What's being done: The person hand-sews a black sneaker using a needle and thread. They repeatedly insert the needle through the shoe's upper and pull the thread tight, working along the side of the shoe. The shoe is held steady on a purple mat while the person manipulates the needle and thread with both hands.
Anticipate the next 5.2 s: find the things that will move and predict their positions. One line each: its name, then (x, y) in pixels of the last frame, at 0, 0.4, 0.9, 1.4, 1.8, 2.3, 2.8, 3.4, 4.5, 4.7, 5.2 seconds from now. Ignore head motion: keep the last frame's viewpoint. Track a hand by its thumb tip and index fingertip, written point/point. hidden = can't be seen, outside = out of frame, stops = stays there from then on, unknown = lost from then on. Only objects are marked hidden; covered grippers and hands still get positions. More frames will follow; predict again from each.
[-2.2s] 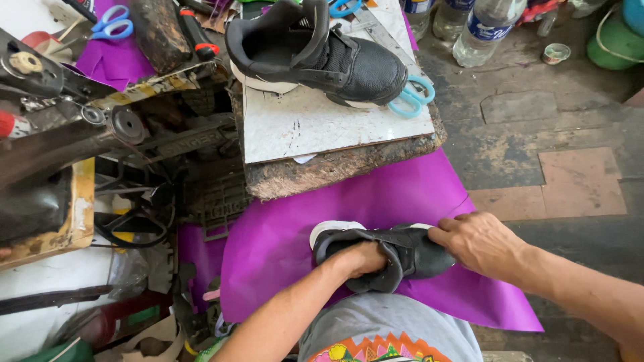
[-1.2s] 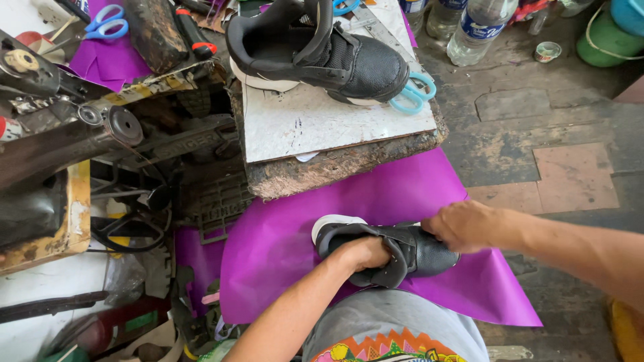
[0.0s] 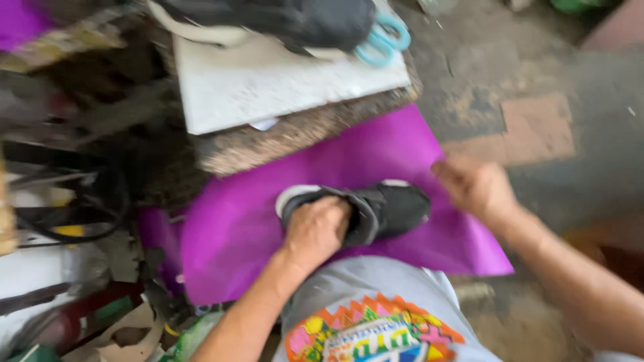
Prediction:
sewing awl needle with dark handle: (439, 169) (496, 164) (445, 223) (466, 144) (430, 141) (550, 107) (465, 157) (427, 167) hidden hidden (448, 172)
black sewing thread: hidden (434, 161) (433, 166) (424, 155) (418, 175) (462, 151) (430, 172) (250, 243) (436, 171) (433, 168) (212, 244)
left hand: (344, 215)/(342, 219) (327, 225)/(334, 230) (139, 265)/(147, 263) (343, 225)/(349, 213) (353, 224)/(348, 213) (332, 235)/(341, 233) (230, 247)/(235, 238) (204, 262)/(205, 255) (348, 226)/(340, 215) (346, 220)/(334, 224) (291, 223)/(296, 233)
right hand: (442, 176)/(438, 167) (488, 171)/(499, 180) (428, 232)/(450, 234) (446, 150)/(447, 143) (424, 153)/(420, 145) (524, 110)/(530, 110) (450, 165)/(467, 168) (422, 172)/(411, 166) (559, 103)/(550, 78) (480, 149)/(474, 126) (424, 181)/(427, 177)

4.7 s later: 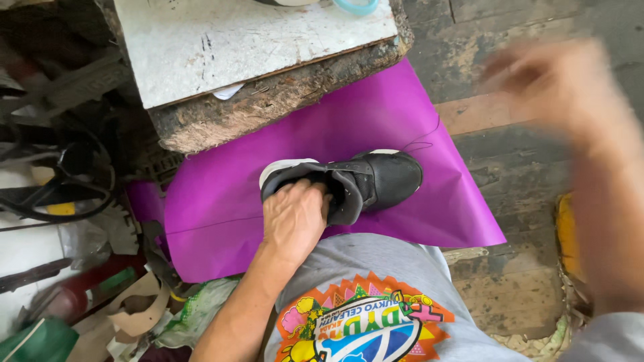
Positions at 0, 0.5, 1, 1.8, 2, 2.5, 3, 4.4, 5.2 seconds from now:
black sneaker with white sole: (342, 185) (341, 188) (341, 188) (339, 188) (340, 188) (341, 186) (342, 187) (302, 188) (303, 189)
sewing awl needle with dark handle: hidden (441, 141) (419, 117) (415, 148) (412, 150) (418, 141) (437, 156) (453, 131) (381, 177)
black sewing thread: (425, 138) (181, 232) (404, 146) (237, 162) (240, 161) (244, 161) (399, 135) stops
left hand: (330, 197)/(318, 202) (267, 205)/(273, 215) (304, 188)/(312, 196) (328, 200)/(309, 215) (336, 202)/(306, 221) (276, 206)/(277, 218) (340, 174)/(344, 180) (335, 189)/(334, 183) (331, 187)/(339, 180)
right hand: (477, 116)/(472, 87) (414, 153)/(418, 148) (403, 117)/(405, 130) (393, 180)/(417, 158) (392, 178)/(415, 160) (394, 165)/(407, 154) (415, 176)/(411, 168) (449, 134)/(439, 126) (375, 183)/(367, 175)

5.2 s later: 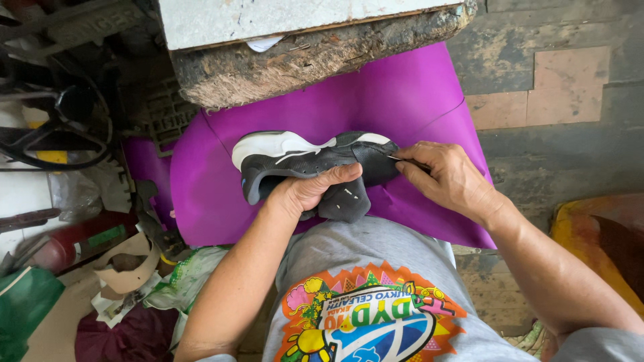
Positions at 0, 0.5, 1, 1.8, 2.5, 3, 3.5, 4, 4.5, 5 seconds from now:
black sneaker with white sole: (320, 165) (318, 168) (318, 165) (351, 153) (346, 157) (347, 159) (347, 161) (355, 160) stops
sewing awl needle with dark handle: (411, 162) (391, 154) (378, 145) (423, 106) (419, 113) (420, 115) (418, 117) (422, 125) (419, 131) (423, 129)
black sewing thread: (438, 118) (438, 118) (438, 118) (207, 136) (217, 140) (258, 201) (210, 141) (262, 121) stops
left hand: (351, 166)/(359, 160) (357, 175)/(365, 163) (366, 178)/(370, 160) (324, 159)/(332, 157) (309, 179)/(301, 186) (215, 217)/(220, 221) (288, 170)/(300, 172) (358, 162)/(355, 174) (371, 168)/(371, 177) (372, 170)/(366, 180)
right hand: (403, 167)/(395, 158) (396, 164)/(397, 163) (388, 157)/(384, 151) (413, 121)/(417, 128) (413, 128)/(418, 136) (416, 129)/(419, 136) (412, 132)/(413, 133) (417, 141)/(415, 139) (415, 143)/(417, 142) (418, 141)/(422, 145)

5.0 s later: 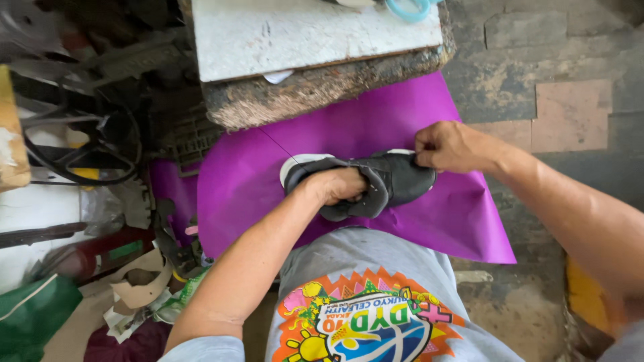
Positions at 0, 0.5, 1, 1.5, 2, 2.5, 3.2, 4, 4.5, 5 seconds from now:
sewing awl needle with dark handle: (423, 150) (422, 155) (404, 160) (412, 166) (408, 163) (444, 172) (536, 105) (494, 160) (472, 189) (499, 135)
black sewing thread: (276, 142) (273, 143) (274, 140) (276, 140) (275, 139) (447, 137) (479, 130) (515, 136) (245, 201) (450, 142)
left hand: (378, 189)/(372, 198) (375, 197)/(371, 205) (358, 195)/(357, 194) (359, 192)/(359, 194) (356, 190)/(356, 195) (353, 186)/(356, 192) (357, 180)/(357, 186) (350, 195)/(357, 200) (143, 217)/(143, 211) (315, 194)/(332, 187)
right hand: (418, 160)/(422, 164) (420, 167)/(420, 168) (415, 169)/(422, 171) (423, 174)/(422, 170) (421, 172)/(427, 173) (436, 170)/(433, 171) (525, 108)/(529, 127) outside/(637, 106) (452, 193)/(471, 206) (478, 139)/(475, 138)

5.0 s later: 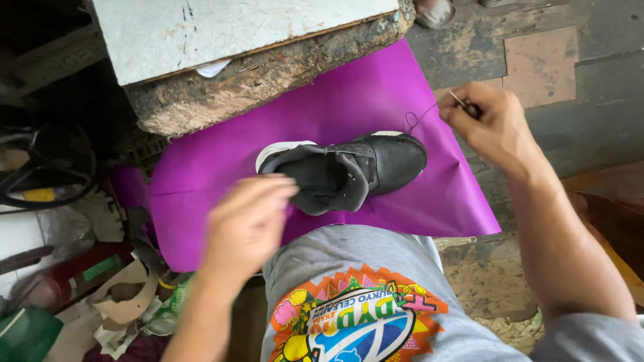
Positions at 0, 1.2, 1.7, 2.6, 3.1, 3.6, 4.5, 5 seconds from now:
sewing awl needle with dark handle: (467, 106) (472, 96) (443, 96) (453, 91) (421, 141) (432, 134) (453, 119) (438, 107)
black sewing thread: (417, 119) (422, 117) (415, 111) (411, 119) (196, 189) (236, 199) (211, 159) (260, 124)
left hand: (274, 199)/(291, 189) (336, 183)/(330, 189) (335, 182)/(316, 195) (331, 191)/(327, 196) (330, 189)/(311, 197) (215, 218)/(213, 195) (283, 190)/(287, 203) (296, 183)/(306, 191)
right hand: (445, 113)/(442, 112) (467, 84)/(459, 85) (431, 108)/(425, 76) (437, 95)/(422, 79) (409, 149)/(403, 146) (592, 136)/(606, 145) (432, 127)/(435, 142) (415, 122)/(418, 121)

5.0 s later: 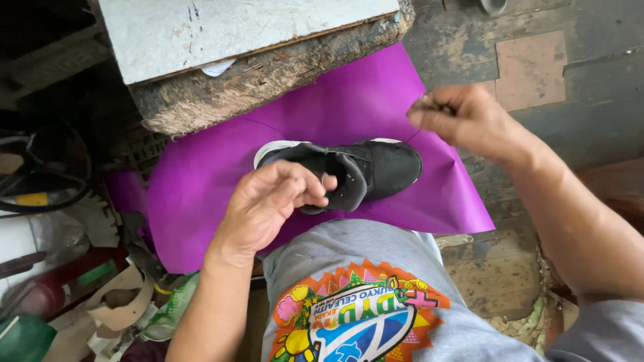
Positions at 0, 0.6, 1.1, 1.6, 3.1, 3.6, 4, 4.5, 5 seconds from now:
black sneaker with white sole: (339, 173) (338, 176) (333, 175) (339, 174) (294, 165) (296, 164) (295, 163) (295, 164) (290, 161)
sewing awl needle with dark handle: (435, 108) (413, 143) (409, 143) (448, 143) (529, 61) (388, 153) (382, 152) (379, 151) (358, 137)
black sewing thread: (262, 125) (254, 128) (249, 129) (201, 197) (406, 116) stops
left hand: (299, 182)/(308, 190) (338, 179)/(322, 185) (339, 190)/(309, 205) (160, 211)/(152, 198) (327, 166)/(335, 155) (322, 153)/(333, 150) (323, 154)/(336, 151) (324, 155)/(336, 153) (328, 167)/(338, 153)
right hand: (413, 122)/(416, 122) (390, 167)/(415, 157) (390, 165)/(412, 154) (420, 150)/(420, 143) (514, 75)/(509, 55) (380, 155)/(372, 149) (373, 155)/(369, 151) (373, 156)/(370, 150) (367, 143)/(375, 145)

